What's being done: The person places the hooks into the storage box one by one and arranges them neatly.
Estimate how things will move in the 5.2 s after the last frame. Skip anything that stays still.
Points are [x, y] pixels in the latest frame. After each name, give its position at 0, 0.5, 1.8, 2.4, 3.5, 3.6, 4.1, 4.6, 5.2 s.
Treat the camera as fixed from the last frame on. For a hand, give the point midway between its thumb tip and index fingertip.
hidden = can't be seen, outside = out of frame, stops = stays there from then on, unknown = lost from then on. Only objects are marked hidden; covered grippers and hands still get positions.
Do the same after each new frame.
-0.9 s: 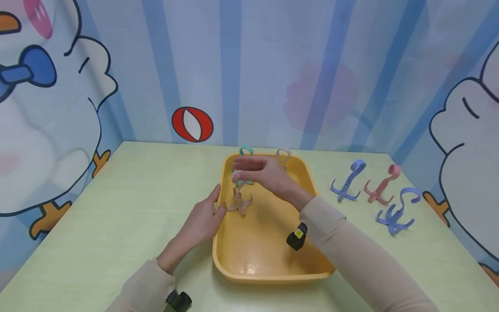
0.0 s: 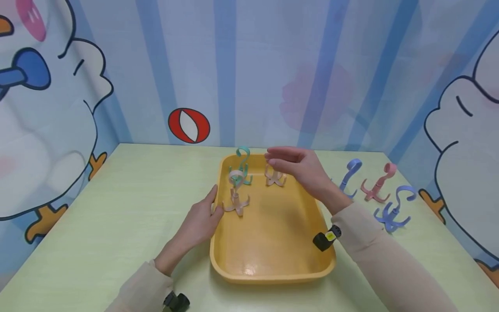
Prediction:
right hand: [266, 157] [281, 158] [321, 161] [345, 161] [390, 164] [391, 165] [389, 176] [384, 184] [383, 189]

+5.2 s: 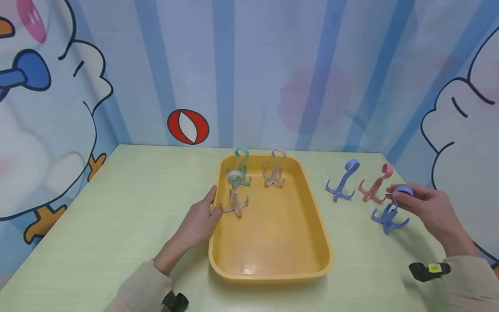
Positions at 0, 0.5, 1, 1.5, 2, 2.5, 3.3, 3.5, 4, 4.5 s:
blue plastic hook: [393, 211] [386, 207] [373, 195] [351, 188] [338, 182] [324, 181] [306, 185] [302, 187] [294, 191] [292, 193]
right hand: [380, 189] [379, 183] [365, 173] [346, 164] [331, 157] [319, 159] [300, 166] [296, 168] [287, 171] [283, 174]

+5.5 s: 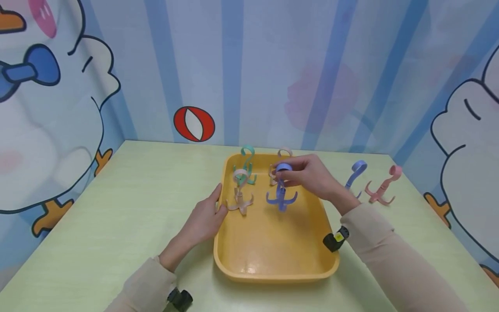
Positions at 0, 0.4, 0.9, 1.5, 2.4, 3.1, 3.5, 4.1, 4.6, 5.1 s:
right hand: [273, 171] [270, 174] [269, 176] [270, 173] [303, 147] [333, 151] [348, 156] [362, 159] [360, 163] [352, 161]

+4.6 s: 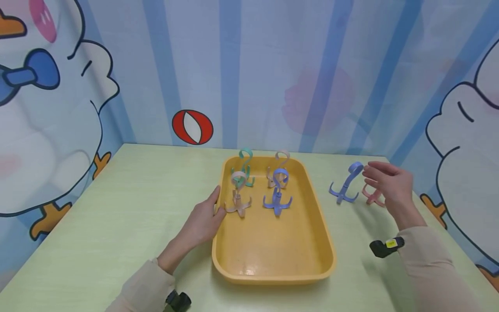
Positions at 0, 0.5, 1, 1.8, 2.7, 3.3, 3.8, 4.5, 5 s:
blue plastic hook: [346, 185] [346, 185] [346, 185] [348, 190] [347, 192] [344, 188] [338, 183] [326, 185] [310, 193]
right hand: [356, 164] [348, 163] [342, 164] [343, 168] [344, 167] [339, 164] [334, 158] [323, 157] [307, 167]

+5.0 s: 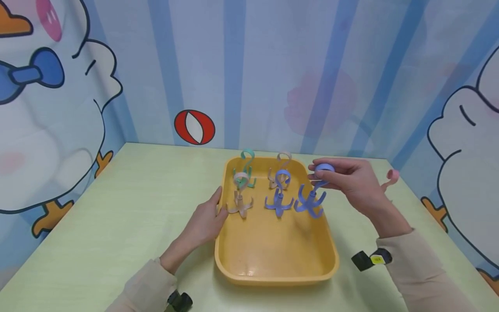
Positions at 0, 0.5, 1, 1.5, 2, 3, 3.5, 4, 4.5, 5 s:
blue plastic hook: [313, 193] [293, 204] [275, 213] [259, 220] [251, 221] [244, 227] [242, 232] stops
right hand: [309, 168] [287, 180] [265, 189] [249, 195] [241, 197] [234, 206] [235, 210] [235, 213] [242, 199] [264, 178]

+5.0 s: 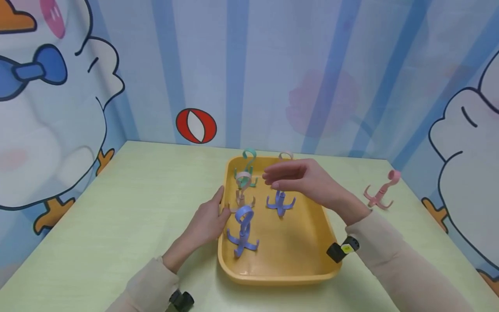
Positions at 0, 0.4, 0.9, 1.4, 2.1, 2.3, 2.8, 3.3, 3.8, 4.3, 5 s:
right hand: [266, 177] [289, 175] [316, 173] [325, 174] [333, 173] [335, 173] [344, 173] [354, 174] [362, 174] [372, 173] [377, 173]

